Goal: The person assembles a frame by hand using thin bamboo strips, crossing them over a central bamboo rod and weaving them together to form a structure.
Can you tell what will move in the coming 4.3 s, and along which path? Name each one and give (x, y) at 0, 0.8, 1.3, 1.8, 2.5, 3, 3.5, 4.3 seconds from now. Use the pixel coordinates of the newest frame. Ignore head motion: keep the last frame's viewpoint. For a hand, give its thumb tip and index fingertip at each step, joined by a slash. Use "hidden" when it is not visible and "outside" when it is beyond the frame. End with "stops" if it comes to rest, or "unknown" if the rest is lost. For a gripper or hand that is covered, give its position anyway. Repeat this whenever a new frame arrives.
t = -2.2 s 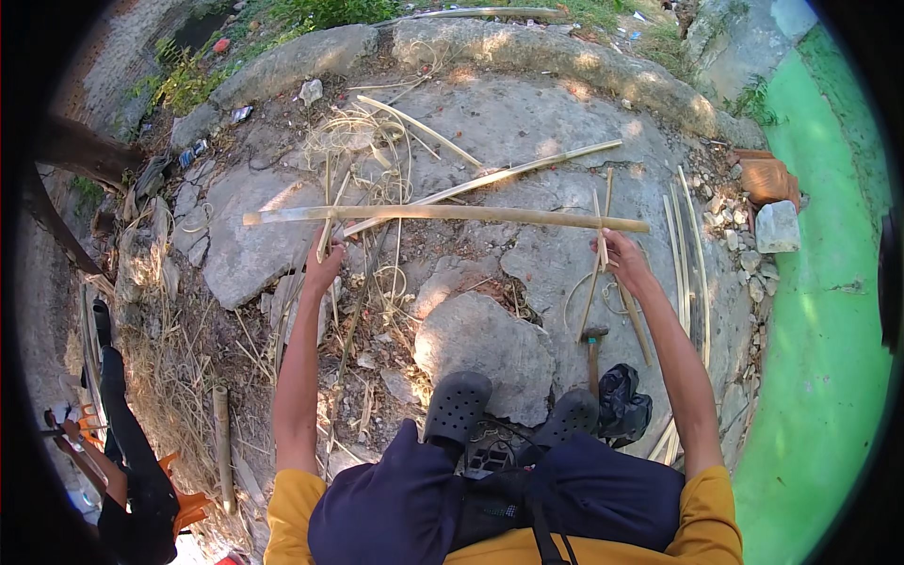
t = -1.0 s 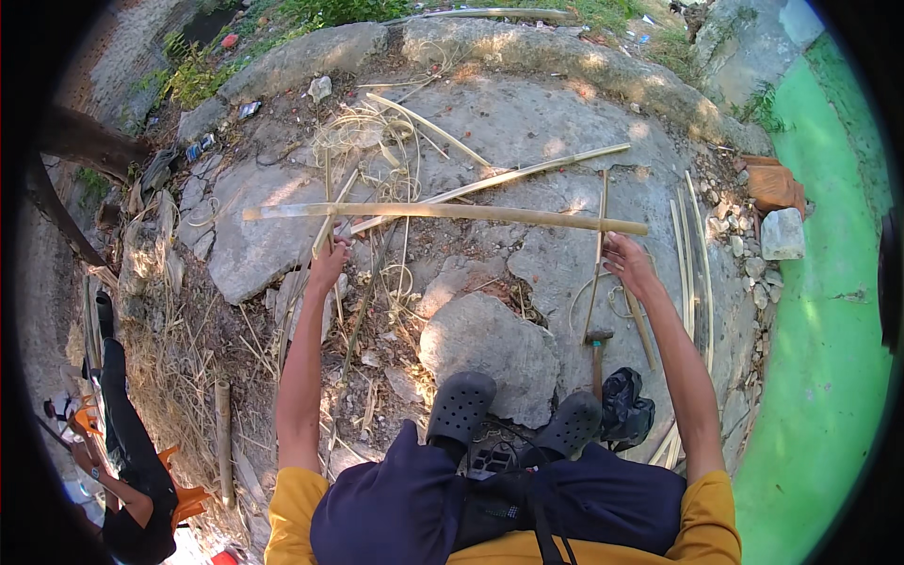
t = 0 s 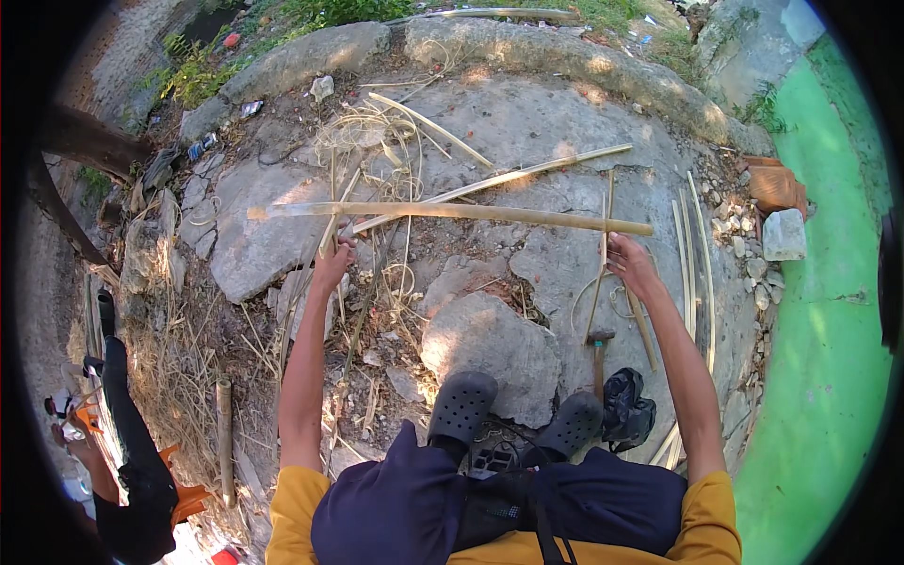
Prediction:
long flat bamboo strip: (452, 210) (453, 211) (453, 210) (455, 211) (475, 209) (483, 211) (467, 239) (467, 239)
X-shaped bamboo cross: (336, 215) (338, 215) (337, 214) (340, 216) (343, 215) (345, 225) (254, 298) (392, 245)
X-shaped bamboo cross: (606, 239) (608, 240) (607, 238) (610, 240) (638, 246) (693, 268) (686, 317) (670, 281)
short wide bamboo slat: (641, 326) (641, 326) (641, 326) (641, 326) (641, 326) (641, 326) (641, 326) (674, 293)
left hand: (344, 239)/(342, 219) (345, 242)/(342, 218) (343, 241)/(341, 218) (344, 232)/(342, 216) (342, 226)/(342, 225) (340, 234)/(334, 229) (269, 301)/(266, 292) (396, 248)/(406, 258)
right hand: (613, 231)/(607, 232) (613, 230)/(605, 234) (613, 231)/(606, 233) (613, 231)/(607, 233) (639, 231)/(634, 232) (685, 261)/(690, 255) (670, 320)/(685, 310) (655, 310)/(653, 310)

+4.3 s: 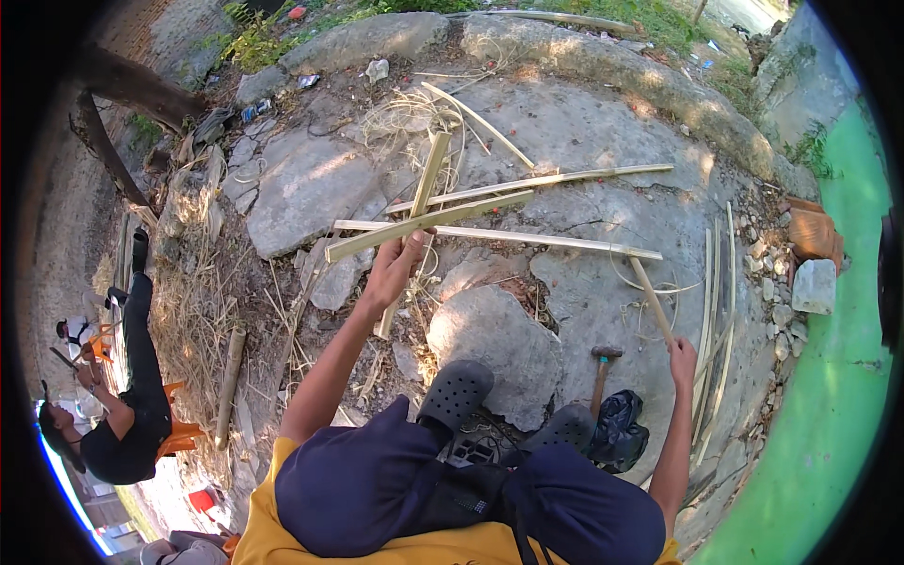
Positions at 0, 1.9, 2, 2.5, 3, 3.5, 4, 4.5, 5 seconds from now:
X-shaped bamboo cross: (417, 225) (425, 233) (455, 226) (527, 222) (504, 218) (516, 221) (508, 217) stops
short wide bamboo slat: (654, 302) (475, 259) (515, 253) (611, 257) (599, 252) (602, 250) (596, 252) stops
left hand: (419, 227)/(428, 240) (429, 238)/(427, 237) (461, 228)/(456, 220) (533, 223)/(537, 207) (513, 218)/(514, 210) (521, 227)/(528, 192) (516, 218)/(522, 191) stops
right hand: (673, 339)/(671, 339) (551, 314)/(550, 296) (574, 312)/(574, 294) (605, 302)/(607, 287) (600, 304)/(603, 290) (600, 305)/(604, 291) (595, 311)/(599, 297) (587, 316)/(593, 301) (587, 317)/(593, 301)

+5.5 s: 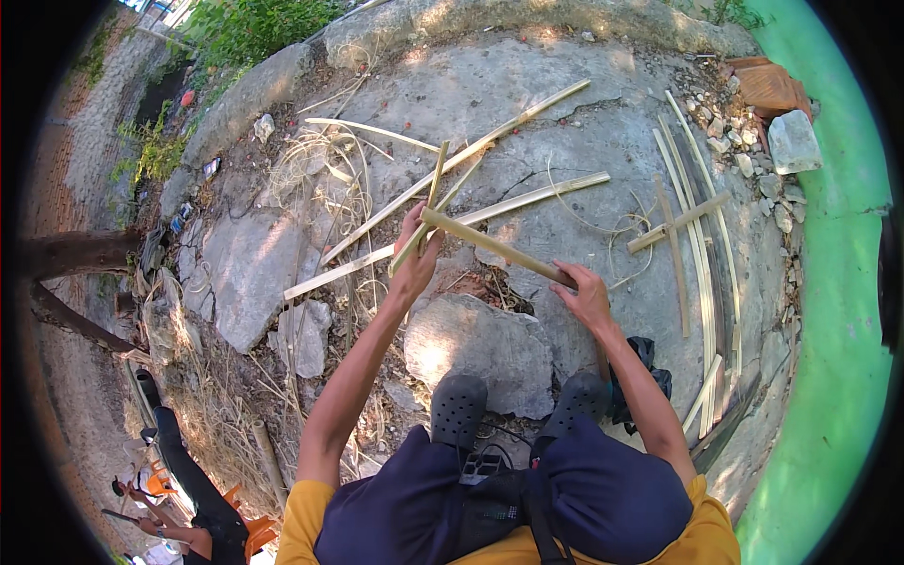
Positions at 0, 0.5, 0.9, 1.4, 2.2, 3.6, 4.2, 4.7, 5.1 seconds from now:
short wide bamboo slat: (499, 249) (510, 253) (526, 250) (537, 244) (535, 244) hidden (531, 241) stops
left hand: (440, 228)/(428, 201) (424, 261)/(412, 219) (395, 311)/(390, 294) (401, 327)/(401, 320) (431, 338)/(425, 329) stops
right hand: (556, 283)/(557, 261) (578, 287)/(584, 261) (587, 292)/(592, 269) stops

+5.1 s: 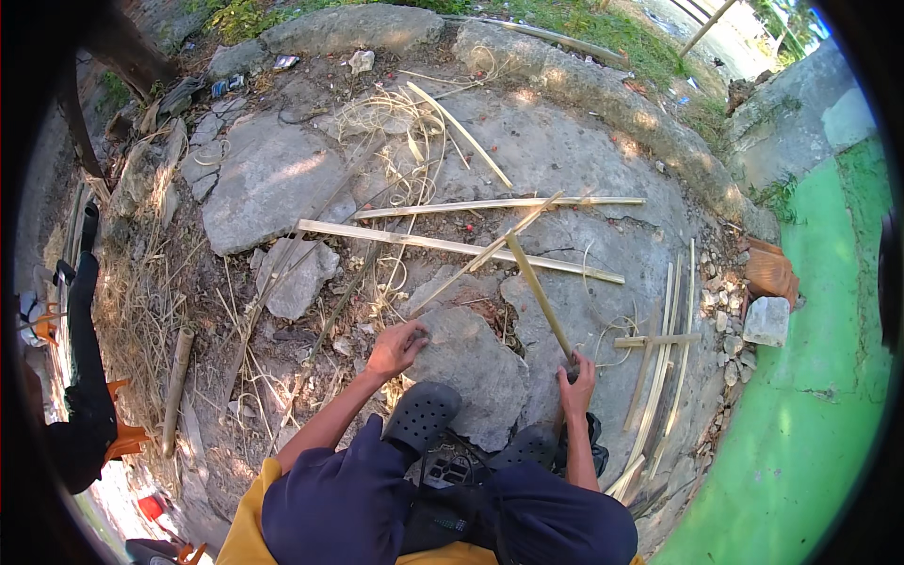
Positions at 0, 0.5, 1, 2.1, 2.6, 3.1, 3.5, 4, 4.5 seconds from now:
X-shaped bamboo cross: (497, 242) (497, 242) (497, 242) (497, 242) (501, 241) (488, 232) (483, 237) (467, 220) (375, 282)
short wide bamboo slat: (542, 299) (543, 300) (542, 300) (542, 300) (541, 303) (538, 289) (553, 290) (567, 290) (479, 318)
left hand: (427, 338)/(425, 329) (427, 339)/(425, 328) (427, 338)/(424, 328) (426, 338)/(424, 329) (419, 330)/(421, 319) (492, 214)/(477, 204) (502, 244)/(500, 231) (488, 204)/(489, 213) (365, 254)/(385, 267)
right hand: (562, 366)/(576, 349) (563, 366)/(577, 349) (563, 366)/(576, 350) (562, 366)/(576, 349) (565, 362)/(579, 345) (578, 352)/(584, 337) (609, 355)/(615, 335) (625, 351)/(632, 329) (571, 357)/(569, 332)

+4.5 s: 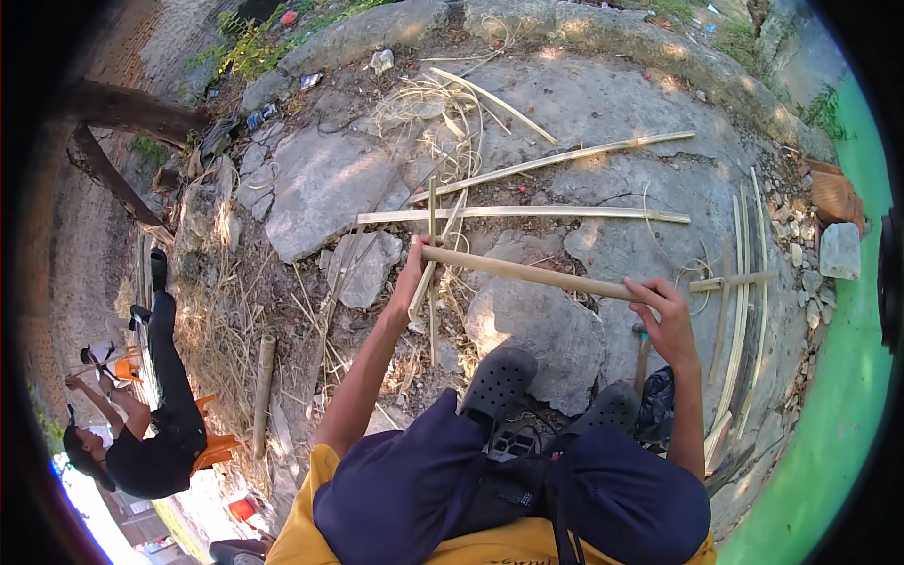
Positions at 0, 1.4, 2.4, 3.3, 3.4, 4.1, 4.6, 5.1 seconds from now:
short wide bamboo slat: (537, 275) (540, 287) (528, 287) (524, 284) (524, 284) (523, 286) (529, 287) (520, 283)
left hand: (417, 233)/(440, 243) (416, 249)/(433, 253) (409, 251)/(428, 254) (410, 252)/(426, 254) (407, 249)/(426, 253) (406, 249)/(430, 252) (420, 249)/(437, 255) (424, 256)/(432, 257)
right hand: (636, 304)/(630, 277) (636, 310)/(629, 290) (627, 306)/(621, 288) (626, 306)/(620, 294) (629, 301)/(621, 301) (629, 296)/(621, 303) (629, 295)/(624, 300) (619, 290)/(612, 293)

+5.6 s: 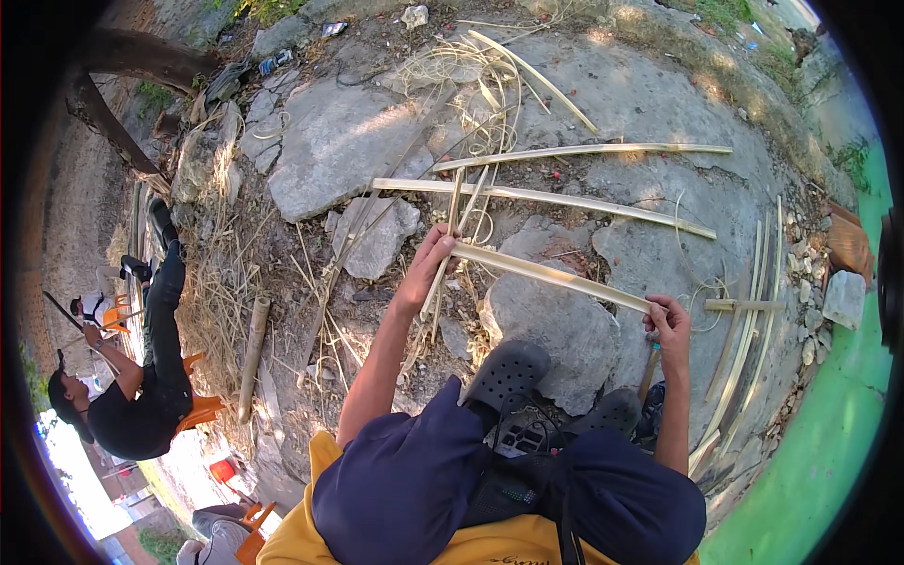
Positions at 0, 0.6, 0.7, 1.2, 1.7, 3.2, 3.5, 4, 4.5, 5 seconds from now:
short wide bamboo slat: (554, 277) (549, 274) (550, 274) (551, 275) (551, 274) (553, 277) (550, 277) (546, 279) (541, 282) (535, 286)
right hand: (653, 301)/(647, 297) (653, 300)/(649, 295) (655, 300)/(651, 296) (655, 300)/(651, 296) (655, 301)/(650, 296) (654, 306)/(650, 300) (651, 307)/(647, 301) (644, 314)/(641, 309) (635, 320)/(635, 315) (630, 329)/(629, 322)

